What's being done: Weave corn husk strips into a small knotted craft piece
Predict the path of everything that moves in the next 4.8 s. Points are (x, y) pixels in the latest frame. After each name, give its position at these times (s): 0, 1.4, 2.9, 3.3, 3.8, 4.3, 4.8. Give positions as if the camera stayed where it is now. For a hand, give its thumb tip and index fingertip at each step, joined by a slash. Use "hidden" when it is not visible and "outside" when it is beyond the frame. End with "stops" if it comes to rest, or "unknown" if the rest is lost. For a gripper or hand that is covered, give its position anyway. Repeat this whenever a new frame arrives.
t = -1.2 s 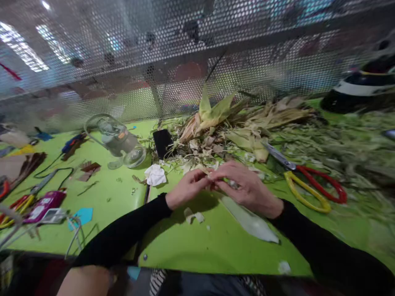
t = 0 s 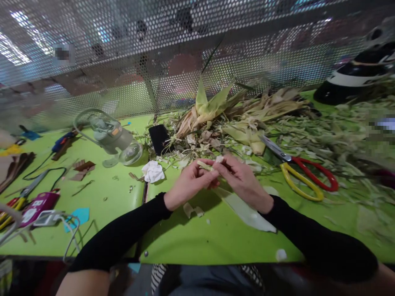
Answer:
knotted corn husk strips: (211, 167) (215, 172) (204, 161) (210, 168) (209, 161) (211, 165) (208, 169)
left hand: (221, 170)/(214, 165) (216, 168)/(219, 175) (209, 162)/(208, 166) (216, 174)/(213, 184) (206, 160)/(217, 158) (209, 165)/(217, 164) (213, 172)/(209, 168)
right hand: (213, 164)/(217, 172) (222, 155)/(222, 155) (216, 161)/(228, 178) (211, 164)/(214, 172) (234, 140)/(220, 155) (211, 162)/(211, 165) (206, 169)/(217, 181)

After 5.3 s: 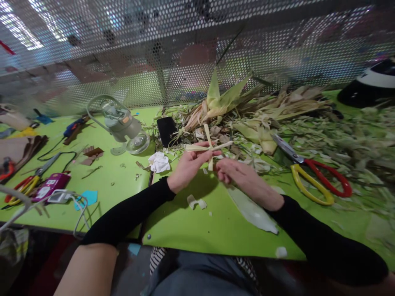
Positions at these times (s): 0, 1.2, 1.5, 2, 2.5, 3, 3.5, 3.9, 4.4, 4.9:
knotted corn husk strips: (211, 149) (214, 163) (212, 161) (222, 174) (221, 149) (216, 154) stops
left hand: (214, 150)/(213, 146) (216, 166)/(219, 165) (214, 164)/(216, 168) (226, 176)/(226, 180) (219, 163)/(225, 145) (225, 157)/(218, 155) (220, 151)/(218, 149) (222, 153)/(218, 153) stops
right hand: (215, 159)/(216, 173) (218, 162)/(233, 176) (222, 157)/(230, 172) (224, 153)/(225, 167) (219, 154)/(222, 167) (220, 157)/(222, 167) (226, 148)/(231, 159) (223, 152)/(228, 162) stops

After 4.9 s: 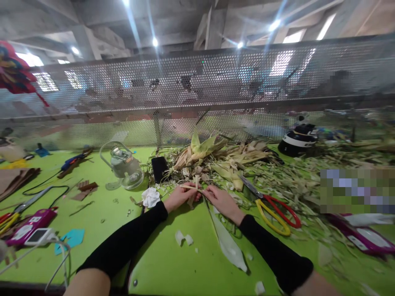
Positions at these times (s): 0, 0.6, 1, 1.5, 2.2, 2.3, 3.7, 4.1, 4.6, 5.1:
knotted corn husk strips: (197, 188) (198, 189) (198, 190) (196, 191) (196, 192) (196, 192) (198, 188) (205, 200) (207, 205) (210, 204)
left hand: (199, 188)/(198, 189) (199, 189)/(200, 189) (201, 191)/(200, 189) (202, 194)/(199, 192) (203, 198)/(199, 193) (203, 198)/(198, 193) unknown
right hand: (202, 190)/(207, 197) (202, 189)/(207, 197) (203, 190)/(206, 197) (201, 192)/(205, 197) (199, 193)/(202, 195) (199, 193)/(202, 196) (201, 192)/(199, 188) (209, 201)/(209, 208) (209, 207)/(212, 215) (210, 204)/(215, 213)

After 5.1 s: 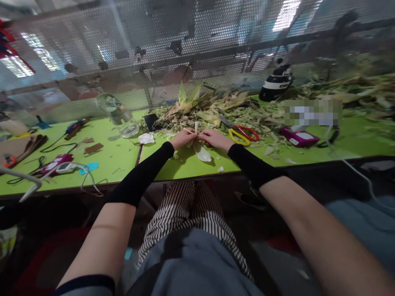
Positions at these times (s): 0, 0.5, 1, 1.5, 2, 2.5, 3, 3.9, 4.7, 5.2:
knotted corn husk strips: (196, 134) (197, 125) (197, 129) (196, 128) (195, 127) (195, 127) (194, 126) (194, 125) (192, 125) (197, 128)
left hand: (197, 135)/(199, 135) (202, 124)/(198, 128) (195, 129)/(199, 128) (195, 128)/(197, 127) (195, 129)/(197, 126) (196, 128)/(197, 125) (196, 126)/(197, 125) (198, 124)/(195, 125) (195, 124)/(193, 124) (199, 129)/(197, 127)
right hand: (197, 135)/(201, 141) (199, 126)/(205, 132) (199, 125)/(201, 131) (199, 125)/(199, 126) (202, 125)/(202, 126) (201, 126)/(201, 127) (196, 133)/(192, 133) (197, 129)/(196, 130) (199, 128)/(195, 128) (198, 126)/(200, 130)

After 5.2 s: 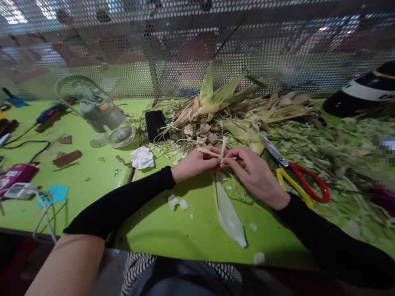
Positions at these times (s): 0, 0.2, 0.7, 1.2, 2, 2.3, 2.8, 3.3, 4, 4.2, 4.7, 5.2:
knotted corn husk strips: (221, 158) (221, 159) (221, 159) (217, 152) (224, 158) (224, 155) (224, 157) (224, 158) (227, 158) (220, 160) (220, 166) (222, 166)
left hand: (225, 161)/(222, 156) (224, 162)/(220, 155) (227, 161)/(222, 156) (217, 151)/(216, 152) (230, 162)/(220, 160) (228, 156)/(217, 156) (227, 156)/(219, 159) (227, 163)/(227, 161) (230, 165)/(228, 168) (229, 168)/(227, 173) (230, 173)/(229, 174) (223, 167)/(227, 170)
right hand: (224, 157)/(225, 161) (221, 158)/(224, 164) (221, 158)/(223, 161) (227, 160)/(223, 157) (230, 156)/(229, 153) (228, 158)/(226, 158) (226, 159)/(226, 158) (227, 160)/(222, 159) (229, 156)/(224, 153) (226, 161)/(217, 159) (225, 164)/(219, 161) (229, 165)/(222, 167)

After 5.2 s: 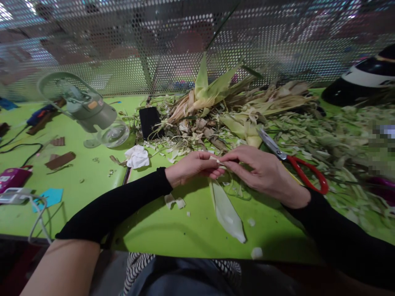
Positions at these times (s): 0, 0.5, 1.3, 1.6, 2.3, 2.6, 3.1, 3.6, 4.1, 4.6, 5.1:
knotted corn husk strips: (218, 162) (220, 162) (221, 161) (221, 161) (226, 158) (226, 161) (226, 155) (225, 157) (222, 153) (221, 153) (219, 160)
left hand: (220, 163)/(224, 165) (223, 162)/(225, 164) (227, 167)/(226, 167) (228, 165)/(225, 166) (229, 161)/(226, 160) (230, 162)/(227, 159) (229, 158)/(227, 153) (228, 165)/(225, 150) (234, 157)/(231, 152) (234, 161)/(222, 155) (231, 171)/(225, 169)
right hand: (225, 161)/(218, 162) (227, 162)/(222, 166) (228, 161)/(222, 165) (228, 162)/(221, 167) (234, 154)/(228, 157) (229, 158)/(223, 161) (229, 150)/(230, 154) (226, 149)/(226, 159) (226, 150)/(218, 150) (226, 150)/(217, 145) (224, 158)/(224, 160)

